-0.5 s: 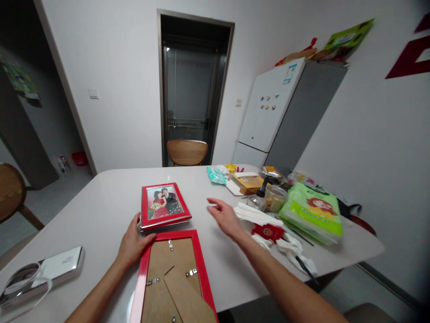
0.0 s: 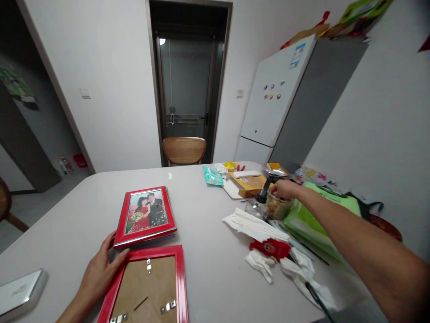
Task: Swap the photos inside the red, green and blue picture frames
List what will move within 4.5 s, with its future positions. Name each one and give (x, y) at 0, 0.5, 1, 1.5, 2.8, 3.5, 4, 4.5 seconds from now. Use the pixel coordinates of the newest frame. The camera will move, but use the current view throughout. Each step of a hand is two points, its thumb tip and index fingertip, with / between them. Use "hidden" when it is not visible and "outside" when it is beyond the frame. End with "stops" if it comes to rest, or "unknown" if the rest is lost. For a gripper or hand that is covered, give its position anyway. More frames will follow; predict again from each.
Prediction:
red picture frame: (145, 294) (145, 294) (145, 294) (145, 294) outside outside (147, 322) outside
brown backing board with stand: (144, 294) (144, 294) (144, 294) (144, 294) outside outside outside outside
left hand: (126, 248)/(118, 232) (124, 247)/(117, 233) (123, 249)/(116, 233) (121, 254)/(116, 232) outside/(107, 304) outside/(105, 300) stops
right hand: (274, 189)/(272, 195) (264, 193)/(264, 193) (275, 195)/(278, 195) unknown

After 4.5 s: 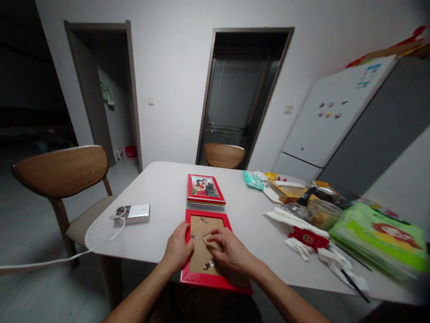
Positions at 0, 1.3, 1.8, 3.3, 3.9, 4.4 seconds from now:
red picture frame: (211, 249) (217, 248) (220, 253) (232, 238) (232, 242) (233, 243)
brown backing board with stand: (209, 247) (214, 236) (214, 231) (166, 232) stops
purple wedding photo with cream back: hidden hidden hidden (228, 233) (202, 234) (208, 237)
left hand: (189, 239)/(190, 223) (202, 240)/(202, 225) (197, 225)/(198, 219) (251, 266)/(247, 236) (184, 247)/(180, 227) (196, 261)/(197, 235)
right hand: (212, 247)/(206, 239) (228, 249)/(224, 237) (230, 240)/(225, 230) (248, 231)/(243, 217) (254, 242)/(252, 232) (256, 243)/(254, 234)

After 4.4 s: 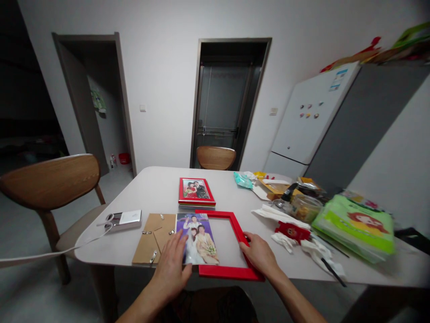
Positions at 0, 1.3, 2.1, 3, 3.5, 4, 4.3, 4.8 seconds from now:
red picture frame: (224, 243) (215, 234) (215, 234) (215, 234) (211, 239) stops
purple wedding photo with cream back: (197, 239) (224, 229) (223, 230) (215, 234) (212, 236) stops
left hand: (186, 263)/(187, 237) (208, 235)/(200, 220) unknown
right hand: (244, 241)/(242, 233) (235, 225)/(229, 217) (234, 224)/(236, 218) (225, 232)/(224, 229) (221, 239)/(223, 229) (217, 243)/(220, 234) (216, 248)/(218, 231) (218, 259)/(217, 235)

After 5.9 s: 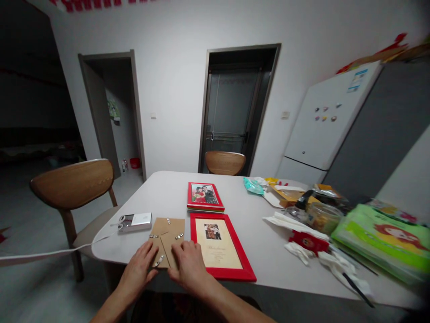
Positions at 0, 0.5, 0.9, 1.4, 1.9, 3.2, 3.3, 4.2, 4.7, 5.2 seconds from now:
red picture frame: (218, 245) (218, 245) (211, 242) (211, 241) (211, 242) (210, 243) (210, 243) (213, 248) (214, 242) (233, 245)
brown backing board with stand: (166, 242) (214, 239) (211, 241) (211, 241) (210, 241) (213, 244) (213, 244) (214, 250) (214, 243) hidden
purple wedding photo with cream back: (216, 242) hidden hidden hidden hidden hidden hidden hidden hidden (233, 241)
left hand: (155, 266)/(160, 248) (207, 263)/(208, 243) (212, 270)/(211, 254) (201, 278)/(203, 267) (201, 277)/(202, 267) (199, 281)/(202, 263) (199, 281)/(202, 263) (211, 297)/(212, 270) (215, 280)/(215, 271) (226, 263)/(223, 252)
right hand: (171, 269)/(173, 249) (232, 259)/(223, 243) (230, 262)/(224, 249) (214, 266)/(208, 261) (224, 243)/(218, 235) (196, 239)/(197, 244) (196, 240)/(196, 244) (216, 218)/(214, 220) (236, 240)/(227, 240) (251, 245)/(248, 234)

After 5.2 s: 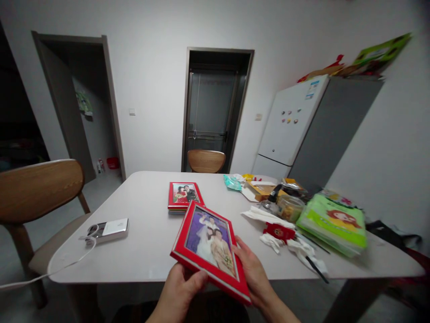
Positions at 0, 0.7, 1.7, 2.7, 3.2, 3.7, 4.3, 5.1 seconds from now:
red picture frame: (212, 249) (242, 236) (236, 235) stops
red picture frame: (185, 194) (185, 194) (190, 195) (175, 254) stops
purple wedding photo with cream back: (212, 244) (241, 234) (236, 233) stops
brown backing board with stand: hidden hidden hidden (174, 249) (169, 253) (170, 252) (168, 251) (166, 253)
left hand: (205, 271)/(203, 258) (212, 249)/(212, 243) (179, 213)/(178, 208) (154, 252)/(150, 233) (156, 258)/(154, 235) stops
right hand: (230, 245)/(228, 233) (256, 229)/(254, 225) (203, 196)/(204, 194) (155, 295)/(147, 273) (186, 252)/(182, 244) (190, 240)/(190, 242) (158, 247)/(160, 250) (170, 258)/(168, 255)

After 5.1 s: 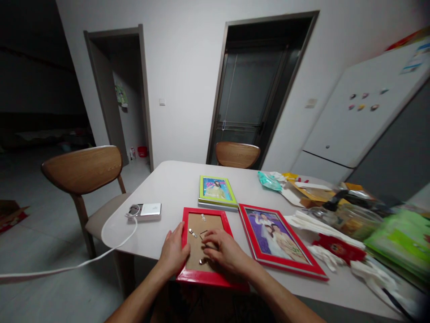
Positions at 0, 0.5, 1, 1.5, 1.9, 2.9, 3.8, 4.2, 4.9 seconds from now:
red picture frame: (210, 246) (209, 245) (210, 245) (214, 247) (214, 247) (216, 243) (223, 242) stops
photo of couple in red dress and dark suit: hidden hidden hidden (216, 263) (216, 263) (214, 240) (190, 227) (190, 237) (196, 221)
brown backing board with stand: (208, 244) (207, 243) (207, 241) (209, 233) (168, 228) (162, 232) stops
silver power bank with white cable: (144, 211) (144, 211) (144, 211) (144, 211) (135, 210) stops
left hand: (186, 243)/(184, 222) (186, 243)/(185, 222) (189, 240)/(186, 221) (179, 220)/(180, 211) (155, 210)/(158, 203) (205, 261)/(205, 239) (177, 233)/(173, 211) (172, 253)/(173, 231) (193, 245)/(200, 221)
right hand: (204, 247)/(201, 244) (204, 218)/(202, 216) (212, 256)/(213, 239) (218, 239)/(213, 226) (178, 230)/(178, 219) (233, 240)/(232, 228) (244, 235)/(243, 220) (241, 242)/(237, 238) (203, 221)/(198, 214)

